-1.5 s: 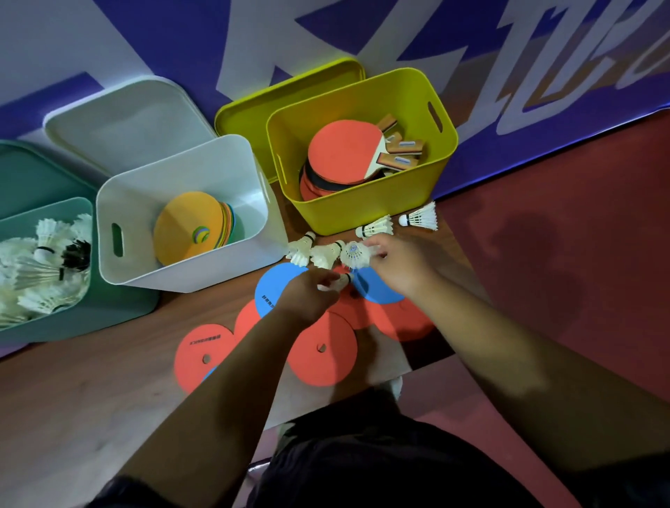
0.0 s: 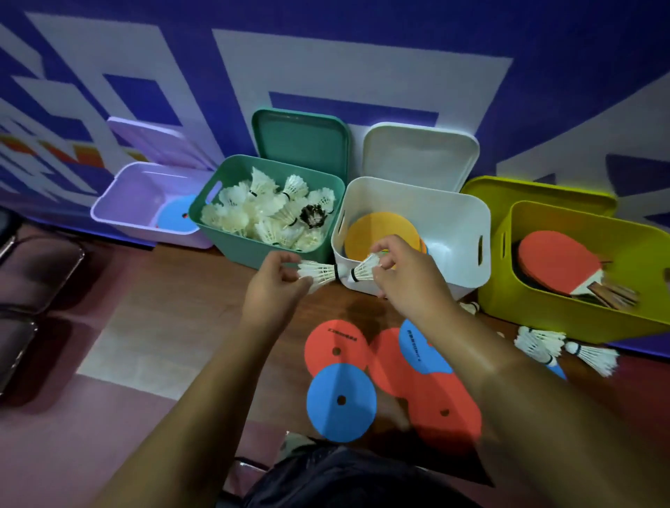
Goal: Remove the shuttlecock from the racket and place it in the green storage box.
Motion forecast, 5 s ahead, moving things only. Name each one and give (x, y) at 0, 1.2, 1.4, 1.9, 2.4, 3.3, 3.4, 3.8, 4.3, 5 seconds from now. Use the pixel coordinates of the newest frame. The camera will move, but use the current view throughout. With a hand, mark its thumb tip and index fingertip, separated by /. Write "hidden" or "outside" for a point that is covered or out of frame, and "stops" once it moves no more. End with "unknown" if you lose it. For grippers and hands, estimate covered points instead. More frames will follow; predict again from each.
white shuttlecock: (317, 273) (247, 181) (238, 168) stops
white shuttlecock: (366, 268) (284, 232) (284, 232) hidden hidden hidden hidden hidden hidden hidden
white shuttlecock: (484, 338) (484, 338) (484, 338) (484, 338) (486, 339) (490, 341) (486, 347) (473, 333) (407, 294) (245, 237)
white shuttlecock: (534, 346) (534, 346) (534, 346) (534, 346) (534, 346) (528, 348) (518, 351) (514, 350) (419, 327) (314, 161)
left hand: (311, 280)/(300, 265) (233, 181)/(235, 167) (235, 199)/(237, 187) (293, 245)/(301, 241) (435, 321)/(442, 325) (473, 355)/(494, 345) (478, 356)/(496, 345) (481, 353)/(474, 336) (402, 306)/(404, 303) (233, 247)/(231, 247)
right hand: (380, 272)/(371, 255) (306, 239)/(299, 238) (309, 242)/(301, 240) (347, 258)/(341, 257) (482, 330)/(475, 327) (552, 374)/(541, 340) (550, 377)/(530, 343) (542, 361)/(533, 351) (433, 325)/(435, 328) (309, 170)/(315, 169)

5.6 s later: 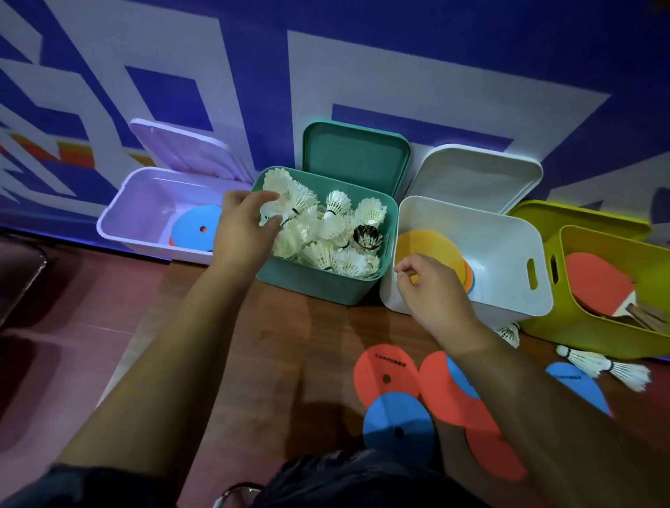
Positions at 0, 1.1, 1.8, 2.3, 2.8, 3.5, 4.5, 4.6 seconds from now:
white shuttlecock: (508, 335) (508, 335) (508, 330) (526, 364) (475, 354) (342, 305) (314, 189) (329, 189)
white shuttlecock: (584, 360) (584, 360) (584, 360) (584, 360) (518, 360) (401, 229) (370, 212) (370, 212)
left hand: (278, 216)/(277, 198) (512, 359)/(521, 360) (548, 356)/(546, 341) (543, 363)/(547, 362) (490, 358)/(490, 355) (350, 309)/(341, 291) (319, 221)/(319, 202) (329, 236)/(330, 221)
right hand: (405, 277)/(397, 273) (589, 370)/(581, 365) (661, 386)/(640, 378) (593, 373)/(587, 366) (538, 370)/(536, 372) (425, 244)/(419, 243) (407, 267)/(395, 266) (413, 271)/(402, 270)

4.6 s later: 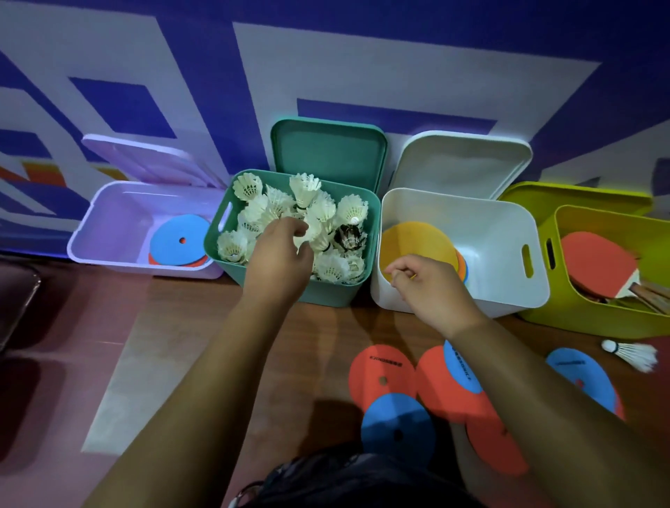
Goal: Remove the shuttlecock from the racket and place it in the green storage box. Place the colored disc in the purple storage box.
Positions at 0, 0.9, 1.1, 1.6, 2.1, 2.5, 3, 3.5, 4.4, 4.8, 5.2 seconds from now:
white shuttlecock: (632, 354) (632, 354) (632, 354) (633, 353) (567, 349) (473, 340) (381, 206) (344, 230) stops
blue and red disc pair: (392, 408) (392, 408) (392, 408) (392, 408) (392, 408) (392, 408) (392, 408) (392, 408) (396, 432) (402, 419) (402, 397)
left hand: (304, 245)/(304, 228) (542, 359)/(551, 360) (589, 384)/(599, 389) (619, 387)/(626, 391) (578, 373)/(575, 373) (482, 336)/(486, 339) (332, 330)/(340, 336) (334, 340)/(333, 345) (389, 420)/(378, 408) (394, 427)/(395, 414) (389, 420)/(382, 404)
right hand: (397, 274)/(385, 274) (610, 367)/(599, 363) (655, 394)/(642, 388) outside (609, 366)/(598, 362) (511, 356)/(514, 359) (407, 221)/(402, 225) (396, 282)/(385, 282) (434, 439)/(433, 447) (431, 431)/(432, 405) (443, 410)/(432, 395)

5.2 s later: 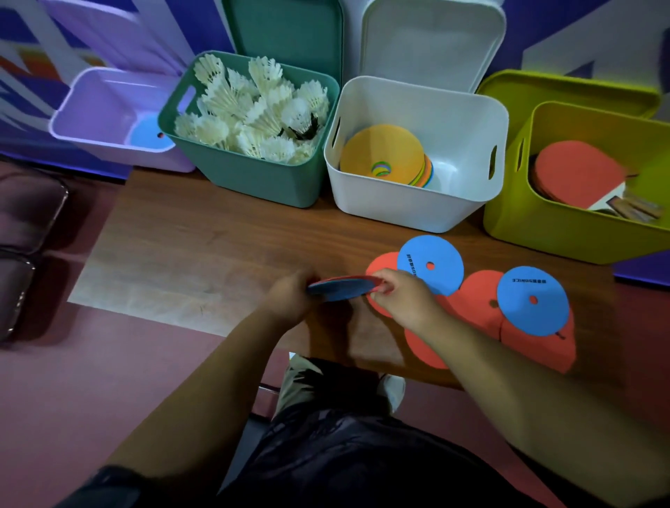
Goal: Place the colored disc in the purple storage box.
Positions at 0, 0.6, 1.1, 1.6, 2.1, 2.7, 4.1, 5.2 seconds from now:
blue and red disc pair: (343, 287) (302, 266) (223, 224) (138, 136) (155, 130) stops
blue and red disc pair: (421, 269) (421, 269) (421, 269) (421, 269) (421, 269) (421, 269) (421, 269) (434, 288)
red disc: (434, 340) (434, 340) hidden hidden hidden hidden (428, 307) (494, 350)
left hand: (322, 300)/(320, 287) (291, 263)/(275, 258) (171, 228)/(177, 217) (79, 152)/(78, 138) (115, 141)/(120, 141) (245, 203)/(251, 205) (432, 314)/(422, 316) (429, 285)/(401, 264)
right hand: (375, 296)/(368, 283) (319, 261)/(333, 263) (224, 201)/(243, 211) (155, 139)/(153, 145) (184, 141)/(176, 147) (278, 195)/(268, 199) (454, 332)/(452, 349) (532, 346)/(524, 329)

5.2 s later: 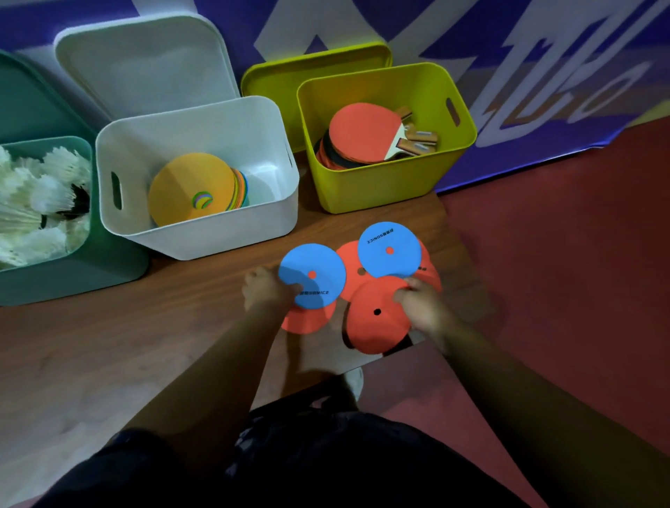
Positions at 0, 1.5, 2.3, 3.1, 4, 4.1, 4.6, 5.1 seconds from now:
blue and red disc pair: (311, 284) (128, 351) outside outside outside outside hidden hidden
red disc: (378, 312) (198, 303) (16, 314) outside outside stops
left hand: (302, 286)/(273, 278) (72, 371)/(68, 347) outside outside outside/(3, 311) (30, 306)/(47, 305) (244, 282)/(249, 288) (342, 269)/(337, 278)
right hand: (396, 296)/(386, 285) (131, 309)/(117, 300) outside outside (31, 271)/(11, 280) (85, 269)/(63, 277) (315, 269)/(302, 270) (438, 278)/(429, 286)

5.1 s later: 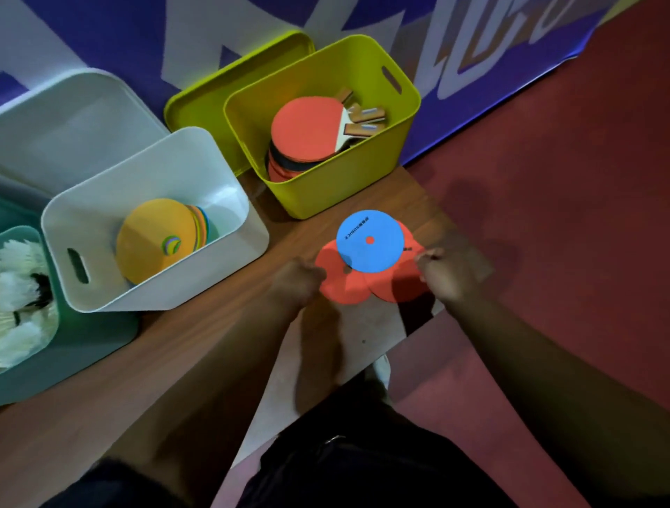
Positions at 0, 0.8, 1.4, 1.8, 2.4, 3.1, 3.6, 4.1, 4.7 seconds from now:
blue and red disc pair: (362, 249) (367, 256) (318, 251) (291, 273) (298, 263) (278, 314) (135, 425) outside outside
red disc pair: (401, 272) (394, 284) (379, 256) (367, 252) (373, 269) (314, 305) (196, 369) outside outside
left hand: (321, 278)/(319, 287) (353, 256)/(343, 258) (301, 256)/(294, 261) (274, 289)/(274, 286) (298, 298)/(296, 276) (276, 325)/(268, 303) (128, 443)/(95, 423) outside outside
right hand: (421, 258)/(416, 267) (406, 263)/(407, 263) (394, 244)/(390, 240) (379, 256)/(378, 242) (390, 275)/(392, 272) (322, 299)/(327, 307) (190, 365)/(198, 366) outside outside

